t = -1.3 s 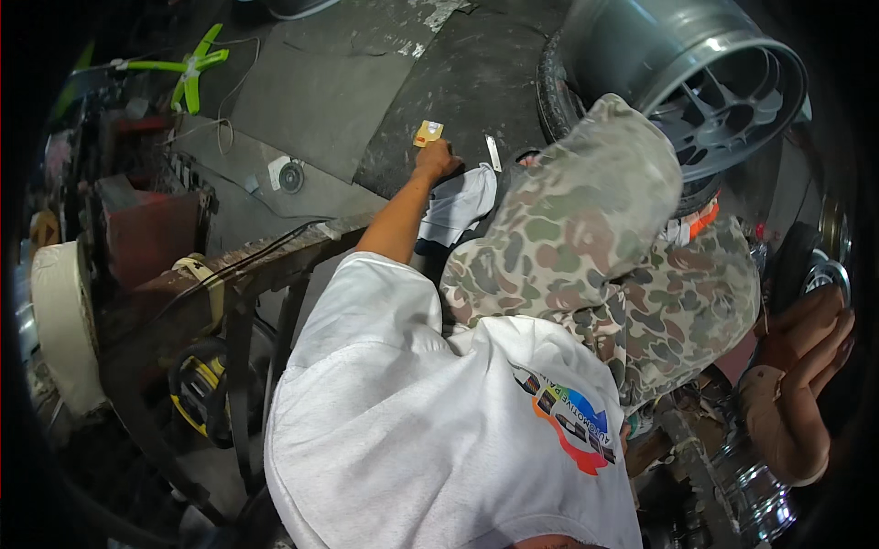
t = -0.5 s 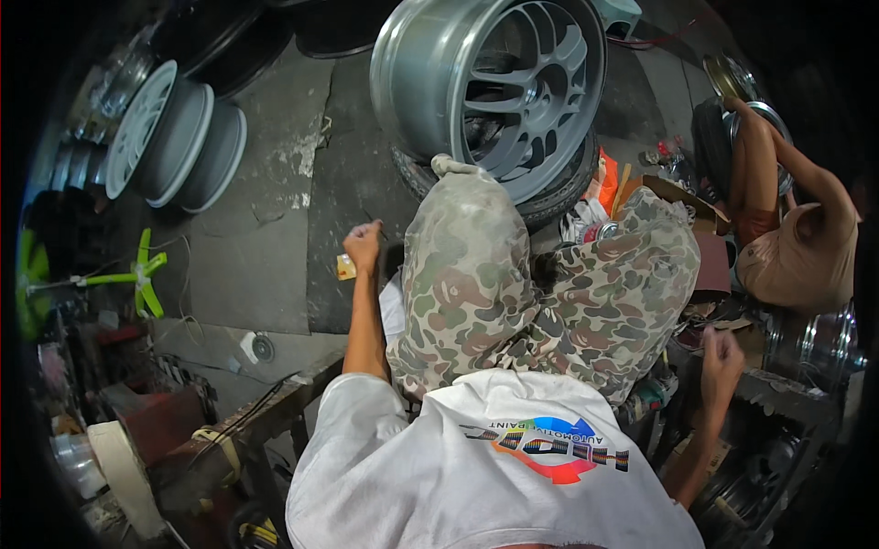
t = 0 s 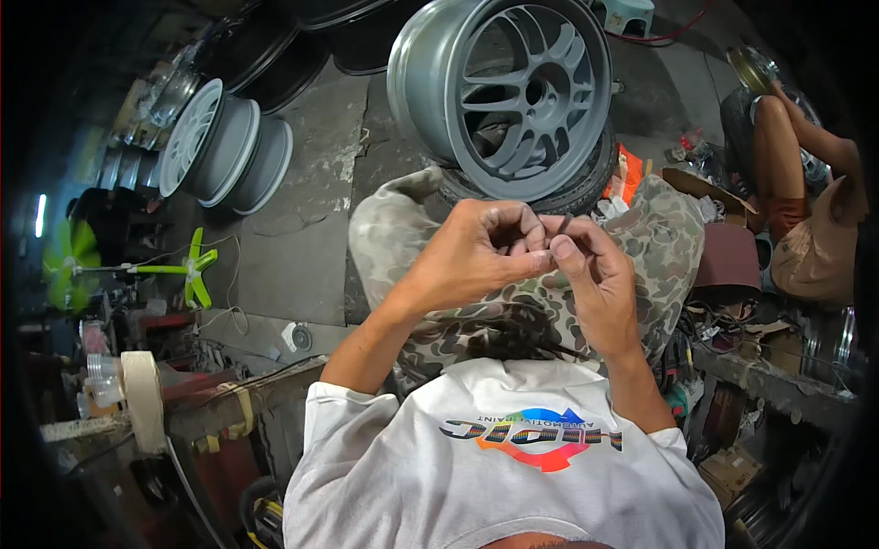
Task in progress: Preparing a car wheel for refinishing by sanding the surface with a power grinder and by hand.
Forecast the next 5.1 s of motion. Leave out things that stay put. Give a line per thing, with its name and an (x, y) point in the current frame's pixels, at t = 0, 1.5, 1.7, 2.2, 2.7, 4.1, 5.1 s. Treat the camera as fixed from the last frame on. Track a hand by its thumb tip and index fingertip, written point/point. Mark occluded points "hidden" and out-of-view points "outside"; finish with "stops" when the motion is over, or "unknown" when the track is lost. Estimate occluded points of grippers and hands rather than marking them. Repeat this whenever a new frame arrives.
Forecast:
small thin metal blade: (562, 226) (499, 171) (486, 166) (474, 170) (481, 169) (488, 229) hidden
left hand: (553, 258)/(531, 256) (423, 184)/(398, 186) (419, 188)/(396, 188) (424, 188)/(403, 186) (423, 191)/(402, 189) (468, 193)/(458, 178) (423, 175)/(433, 159)
right hand: (555, 242)/(546, 226) (488, 160)/(489, 155) (485, 163)/(488, 157) (480, 165)/(484, 167) (483, 161)/(485, 157) (493, 223)/(499, 215) (722, 227)/(715, 221)

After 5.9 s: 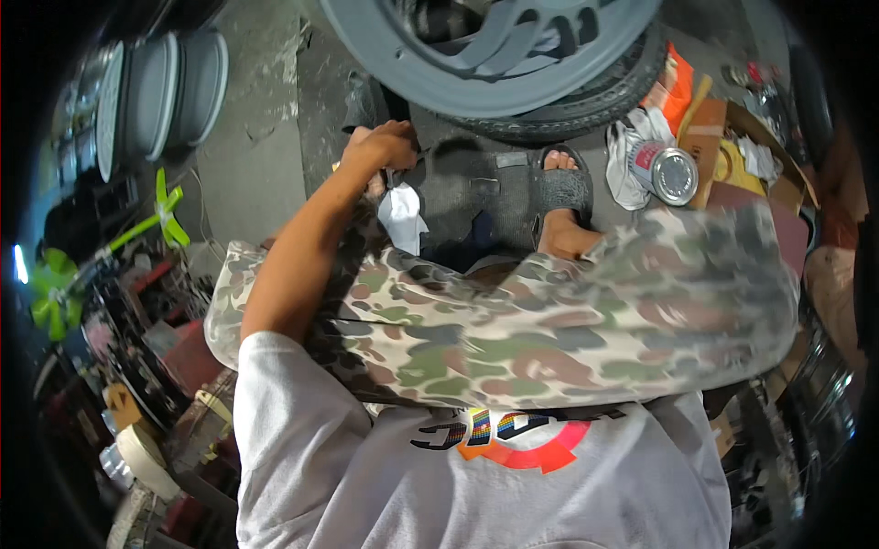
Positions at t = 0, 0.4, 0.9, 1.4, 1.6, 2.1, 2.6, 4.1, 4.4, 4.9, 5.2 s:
gray alloy wheel with split spokes: (488, 38) (488, 38) (488, 38) (488, 38) (488, 38) (488, 38) outside outside outside stops
tan and white sandpaper piece: hidden hidden hidden (551, 172) (560, 165) (576, 148) (595, 130) outside outside outside outside
left hand: (402, 161)/(396, 152) (433, 167)/(435, 151) (521, 227)/(512, 220) (531, 156)/(529, 153) (558, 149)/(554, 146) outside unknown
right hand: (510, 180)/(515, 180) (523, 178)/(526, 175) (598, 178)/(597, 170) (612, 165)/(627, 140) (585, 190)/(593, 125) (620, 150)/(618, 141) (606, 163)/(604, 159) (465, 8)/outside outside outside outside

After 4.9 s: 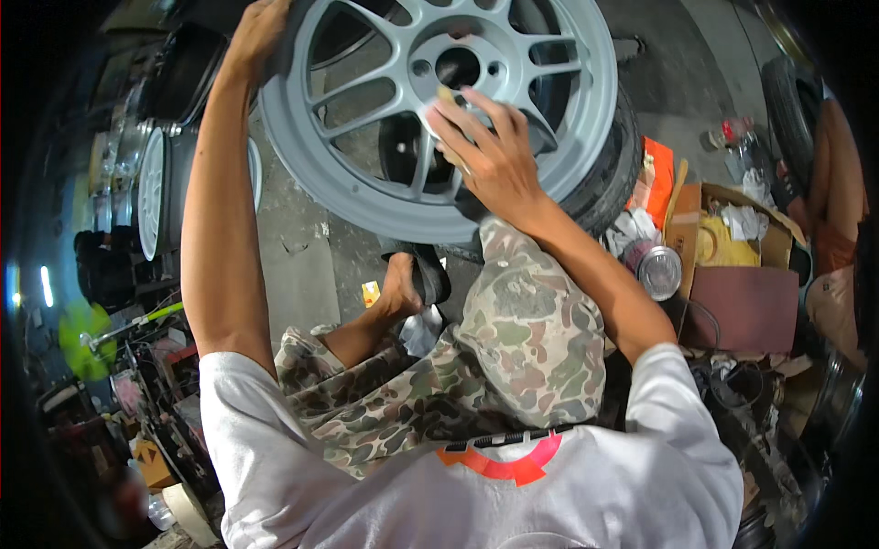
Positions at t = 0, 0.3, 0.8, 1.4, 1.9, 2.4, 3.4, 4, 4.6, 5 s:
gray alloy wheel with split spokes: (439, 89) (443, 89) (449, 87) (449, 86) (448, 82) (453, 79) (464, 85) stops
tan and white sandpaper piece: (444, 121) (450, 137) (419, 110) (427, 116) (409, 81) (445, 39) (484, 129) (550, 80) (488, 26) (551, 79)
right hand: (439, 145)/(430, 112) (447, 159)/(433, 128) (430, 145)/(413, 118) (443, 150)/(422, 119) (421, 128)/(408, 91) (452, 75)/(443, 40) (485, 163)/(478, 128) (560, 120)/(545, 83) (494, 58)/(489, 23) (560, 114)/(544, 80)

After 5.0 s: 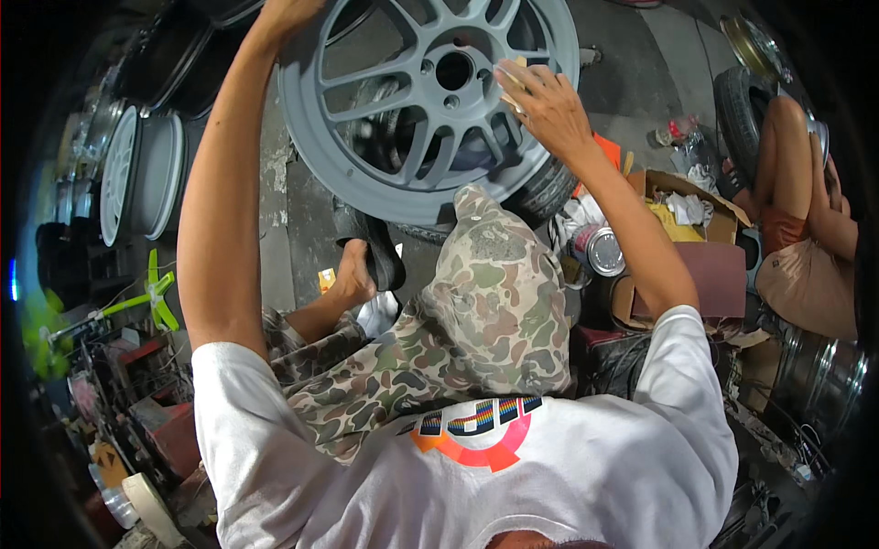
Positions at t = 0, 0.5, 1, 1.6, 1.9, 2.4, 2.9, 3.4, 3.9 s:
tan and white sandpaper piece: (510, 78) (484, 126) (474, 127) (460, 115) (442, 88) (460, 115) (475, 113) (499, 97) (491, 116)
right hand: (516, 109)/(504, 78) (485, 128)/(479, 119) (482, 126)/(478, 121) (463, 124)/(454, 111) (442, 101)/(435, 89) (458, 129)/(449, 116) (487, 129)/(476, 118) (501, 109)/(493, 82) (488, 120)/(491, 120)

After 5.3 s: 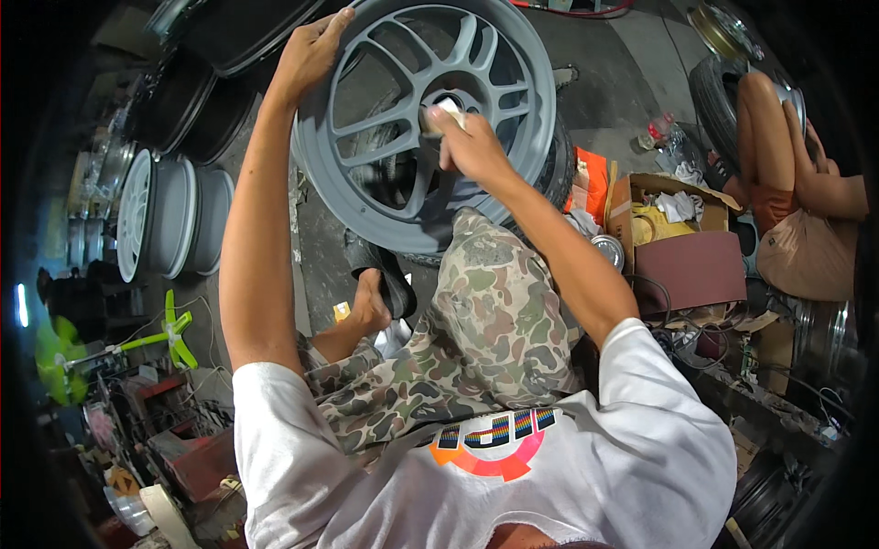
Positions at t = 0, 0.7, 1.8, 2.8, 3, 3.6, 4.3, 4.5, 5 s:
gray alloy wheel with split spokes: (429, 117) (425, 116) (419, 112) (416, 114) (421, 114) (407, 115) stops
tan and white sandpaper piece: (445, 114) (422, 91) (455, 85) (427, 104) (465, 66) (464, 80) (478, 90) (479, 121) (481, 86)
left hand: (342, 15)/(341, 13) (335, 11)/(339, 19) (318, 16)/(320, 15) (312, 20)/(313, 16) (322, 14)/(323, 15) (302, 17)/(300, 23) stops
right hand: (436, 112)/(432, 133) (424, 110)/(417, 85) (451, 93)/(449, 67) (415, 102)/(399, 93) (452, 72)/(456, 55) (454, 92)/(451, 67) (477, 113)/(469, 85) (475, 125)/(470, 100) (481, 109)/(475, 83)

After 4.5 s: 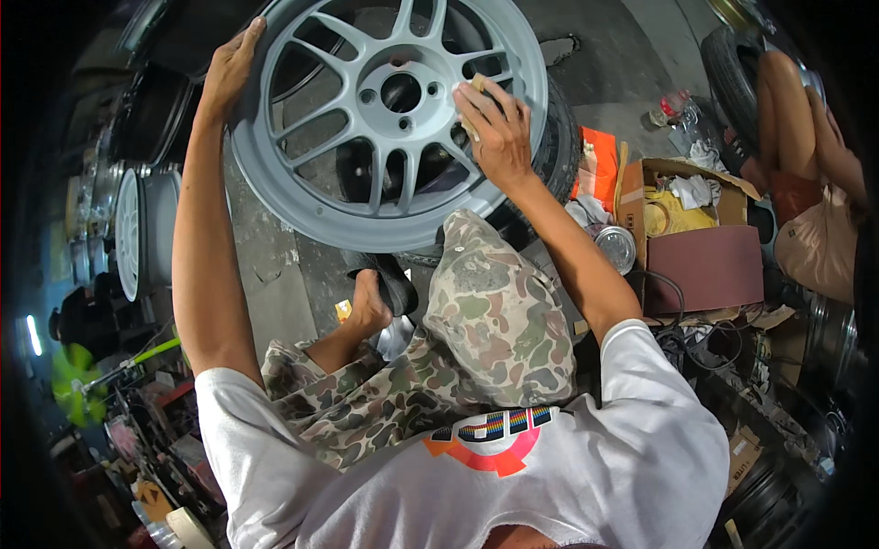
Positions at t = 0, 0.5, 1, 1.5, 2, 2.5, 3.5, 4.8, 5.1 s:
tan and white sandpaper piece: (470, 104) (469, 65) (478, 92) (472, 73) (459, 120) (574, 98) (271, 84) (548, 92) (513, 160)
left hand: (260, 21)/(267, 21) (260, 20)/(269, 21) (263, 20)/(268, 19) (269, 13)/(282, 21) (270, 11)/(286, 19) (251, 17)/(278, 37) (195, 39)/(284, 13) (266, 17)/(271, 32) (239, 30)/(247, 39)
right hand: (466, 109)/(456, 83) (471, 90)/(461, 63) (472, 106)/(463, 78) (469, 95)/(457, 71) (461, 143)/(446, 120) (558, 91)/(560, 78) (282, 61)/(254, 40) (544, 112)/(544, 87) (506, 184)/(505, 160)

